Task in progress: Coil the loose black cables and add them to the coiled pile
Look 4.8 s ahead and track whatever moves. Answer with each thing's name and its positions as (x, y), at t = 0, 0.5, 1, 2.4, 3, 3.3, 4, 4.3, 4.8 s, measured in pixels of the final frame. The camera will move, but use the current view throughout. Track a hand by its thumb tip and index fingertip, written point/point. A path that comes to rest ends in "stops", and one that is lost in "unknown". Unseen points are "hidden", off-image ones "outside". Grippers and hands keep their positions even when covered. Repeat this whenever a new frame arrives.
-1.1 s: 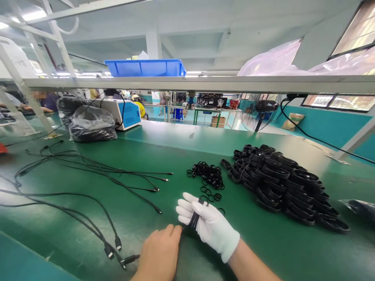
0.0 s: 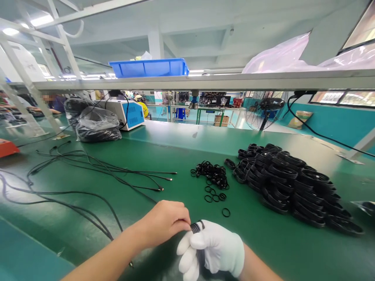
black cable: (199, 242) (203, 231) (206, 239) (197, 236) (198, 233) (198, 231) (195, 237) (195, 236) (200, 229)
left hand: (188, 226)/(187, 231) (200, 222)/(196, 222) (198, 239)/(199, 242) (185, 225)/(202, 230) (188, 224)/(203, 228) (191, 225)/(194, 216) (188, 227)/(192, 221) (184, 231)/(196, 231) (188, 242)/(193, 237)
right hand: (195, 241)/(178, 250) (207, 242)/(194, 253) outside/(201, 268) (194, 248)/(192, 205) (192, 280)/(176, 231) (190, 257)/(180, 238) (184, 254)/(181, 251) (185, 266)/(188, 264) (190, 229)/(187, 230)

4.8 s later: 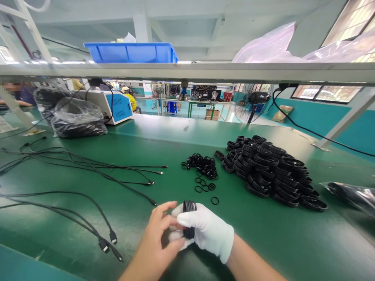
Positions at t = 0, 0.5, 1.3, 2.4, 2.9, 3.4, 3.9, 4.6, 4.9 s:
black cable: (189, 218) (190, 221) (187, 226) (203, 207) (203, 198) (192, 207) (191, 207) (186, 209) (191, 206)
black rubber band: (198, 188) (198, 188) (198, 188) (199, 187) (185, 202) hidden hidden hidden (182, 209)
left hand: (178, 231)/(183, 226) (174, 219)/(181, 208) (178, 218)/(182, 221) (194, 190)/(197, 189) (187, 197)/(182, 204) unknown
right hand: (179, 219)/(177, 220) (178, 228)/(174, 224) (177, 249)/(173, 239) (195, 206)/(187, 203) (190, 204)/(192, 195) (188, 216)/(189, 208) (183, 222)/(181, 195) (177, 226)/(178, 200) (185, 225)/(184, 208)

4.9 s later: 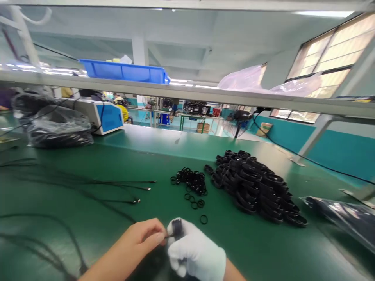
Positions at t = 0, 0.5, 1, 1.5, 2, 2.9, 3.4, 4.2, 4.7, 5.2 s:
black cable: (178, 232) (183, 244) (181, 239) (172, 248) (170, 240) (168, 253) (169, 251) (169, 247) (168, 245) (169, 239)
black rubber band: (167, 237) (171, 258) hidden hidden hidden hidden hidden hidden hidden hidden
left hand: (163, 241)/(166, 251) (164, 257)/(169, 268) (170, 237)/(170, 225) (158, 233)/(174, 229) (161, 228)/(170, 217) (174, 228)/(171, 230) (170, 230)/(172, 228) (166, 234)/(163, 245) (159, 237)/(168, 235) (158, 235)/(170, 225)
right hand: (170, 257)/(170, 235) outside/(171, 243) (172, 267)/(167, 235) (175, 229)/(156, 259) (175, 226)/(160, 238) (167, 238)/(158, 241) (164, 240)/(158, 240) (164, 263)/(161, 241) (162, 280)/(158, 243) (161, 264)/(160, 237)

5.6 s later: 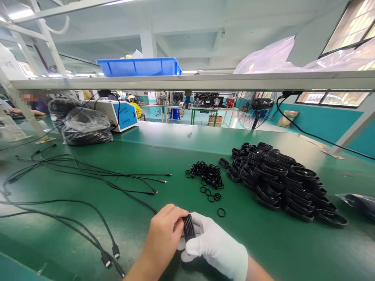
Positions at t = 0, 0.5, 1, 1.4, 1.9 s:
left hand: (178, 219)/(190, 218) (180, 219)/(184, 219) (184, 226)/(184, 234) (178, 216)/(186, 207) (178, 216)/(185, 214)
right hand: (185, 256)/(179, 226) (187, 245)/(183, 221) (188, 245)/(183, 224) (198, 231)/(178, 225) (188, 246)/(179, 223)

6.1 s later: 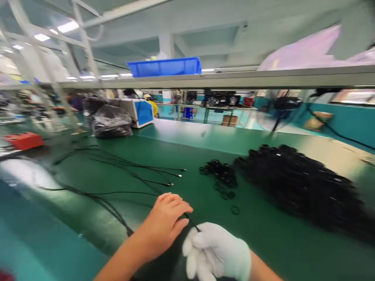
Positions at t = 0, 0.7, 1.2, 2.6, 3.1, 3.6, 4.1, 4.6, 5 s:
black cable: (141, 193) (212, 216) (217, 216) (212, 214) (236, 215) (227, 226) (223, 221) (213, 236) (211, 247)
left hand: (187, 219)/(196, 215) (192, 226)/(196, 232) unknown
right hand: (198, 241)/(187, 258) (266, 178)/(255, 173) (230, 194)/(214, 195) unknown

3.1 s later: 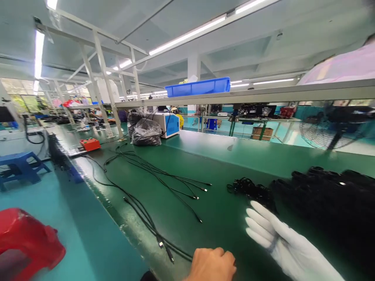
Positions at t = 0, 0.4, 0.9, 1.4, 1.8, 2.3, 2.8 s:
black cable: (272, 244) (261, 254) (255, 246) (243, 261) (242, 272) (244, 244) (239, 273)
left hand: (228, 269)/(229, 268) (234, 251)/(232, 257) (218, 244)/(224, 253) (218, 257)/(222, 265) (226, 243)/(227, 249) (218, 257)/(224, 270) (226, 245)/(226, 245)
right hand: (269, 216)/(253, 206) (257, 242)/(235, 234) (270, 237)/(252, 229) (241, 261)/(219, 254) (245, 269)/(219, 256) (242, 225)/(229, 215) (230, 263)/(213, 263)

